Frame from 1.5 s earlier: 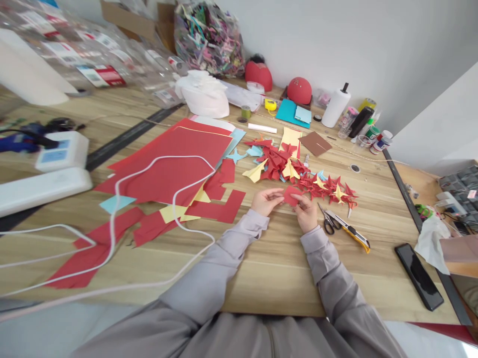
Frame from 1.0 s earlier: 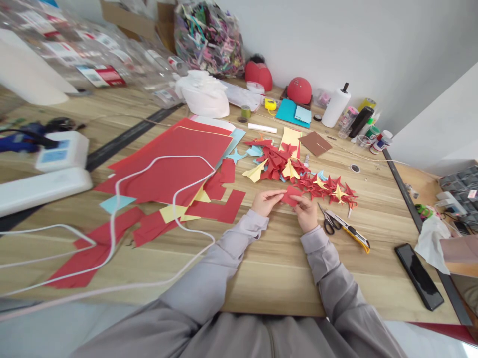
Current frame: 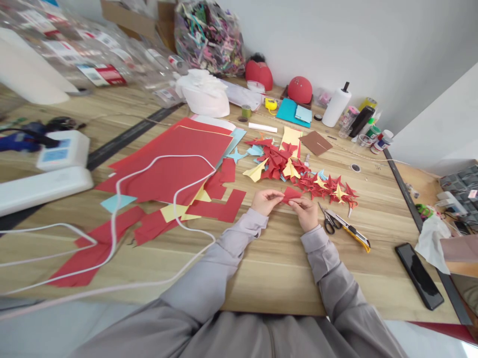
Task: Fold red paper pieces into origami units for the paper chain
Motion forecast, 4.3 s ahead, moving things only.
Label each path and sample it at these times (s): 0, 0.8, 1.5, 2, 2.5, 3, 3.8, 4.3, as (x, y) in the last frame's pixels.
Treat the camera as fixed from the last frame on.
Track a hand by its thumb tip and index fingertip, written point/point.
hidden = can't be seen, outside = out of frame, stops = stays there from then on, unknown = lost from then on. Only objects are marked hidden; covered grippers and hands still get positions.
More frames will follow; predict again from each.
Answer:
left hand: (285, 198)/(284, 196) (290, 206)/(284, 200) (292, 206)/(286, 200) (292, 206)/(286, 200) (293, 207)/(288, 201) (294, 206)/(291, 199) (293, 209)/(288, 200) (293, 204)/(291, 197)
right hand: (290, 203)/(289, 202) (296, 199)/(298, 199) (296, 199)/(300, 199) (297, 199)/(300, 199) (297, 198)/(302, 199) (296, 199)/(300, 200) (298, 198)/(302, 199) (299, 197)/(303, 199)

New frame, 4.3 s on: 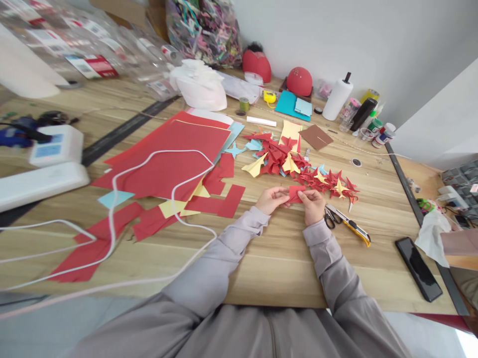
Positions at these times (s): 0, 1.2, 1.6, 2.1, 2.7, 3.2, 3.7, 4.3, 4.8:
left hand: (293, 199)/(291, 192) (296, 201)/(291, 202) (295, 201)/(291, 202) (295, 201)/(291, 203) (291, 201)/(289, 202) stops
right hand: (299, 192)/(303, 194) (296, 194)/(297, 202) (292, 196)/(295, 203) (296, 195)/(298, 202) (299, 193)/(301, 200) (301, 192)/(301, 199) (301, 192)/(302, 198) (303, 191)/(303, 200) (307, 189)/(306, 198)

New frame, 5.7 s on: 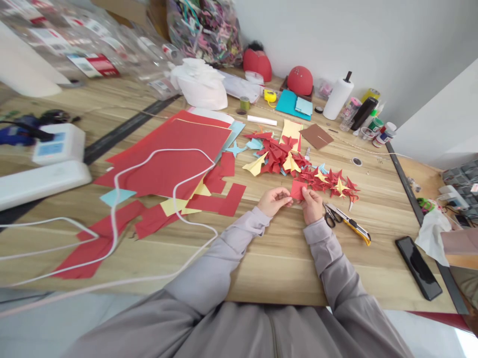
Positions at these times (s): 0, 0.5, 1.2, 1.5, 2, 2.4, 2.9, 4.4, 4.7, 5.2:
small red paper square: (298, 190) (297, 190) (295, 193) (295, 193) (295, 194) (294, 193) (295, 193) (292, 197) stops
left hand: (295, 200)/(290, 197) (290, 194)/(288, 197) (294, 202)/(289, 199) (293, 203)/(288, 198) (292, 201)/(290, 200) (295, 201)/(290, 205) (294, 204)/(290, 205) (297, 203)/(292, 207) (297, 202)/(292, 205) (298, 203)/(295, 203)
right hand: (303, 189)/(302, 197) (303, 189)/(302, 198) (300, 191)/(301, 196) (300, 191)/(300, 196) (301, 190)/(299, 196) (300, 191)/(299, 196) (301, 190)/(300, 195) (294, 194)/(297, 202) stops

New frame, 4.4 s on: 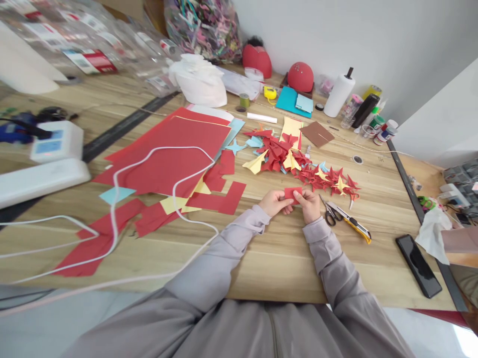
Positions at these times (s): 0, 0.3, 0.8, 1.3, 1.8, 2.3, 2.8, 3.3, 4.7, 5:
left hand: (298, 201)/(293, 205) (297, 200)/(292, 204) (298, 201)/(295, 202) (297, 201)/(294, 202) (294, 203)/(295, 197) (284, 188)/(284, 183) (287, 190)/(284, 182) (287, 190)/(284, 186) stops
right hand: (295, 193)/(297, 200) (299, 190)/(301, 200) (295, 191)/(298, 202) (295, 192)/(298, 201) (296, 191)/(297, 199) (288, 198)/(288, 207) (290, 196)/(288, 201) (293, 196)/(294, 186) (287, 197)/(286, 199) (287, 196)/(286, 199)

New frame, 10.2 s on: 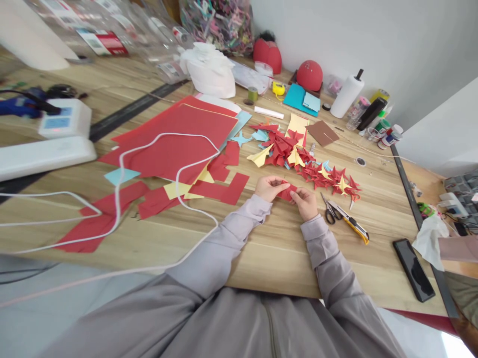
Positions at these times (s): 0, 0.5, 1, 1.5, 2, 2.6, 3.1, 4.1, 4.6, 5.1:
small red paper square: (288, 193) (294, 193) (295, 191) (297, 189) (297, 190) (297, 191) (297, 192) stops
left hand: (291, 185)/(287, 183) (295, 192)/(293, 186) (292, 189)/(289, 184) (292, 191)/(289, 186) (291, 193)/(289, 186) (293, 193)/(290, 185) (296, 195)/(291, 189) (295, 192)/(290, 187) (293, 191)/(290, 185) (291, 192)/(290, 187)
right hand: (291, 191)/(292, 196) (294, 187)/(294, 189) (295, 184)/(294, 185) (301, 182)/(301, 188) (301, 181)/(302, 188) (300, 182)/(301, 189) (293, 187)/(296, 191) (296, 184)/(296, 190) (293, 185)/(295, 190) (297, 183)/(299, 190)

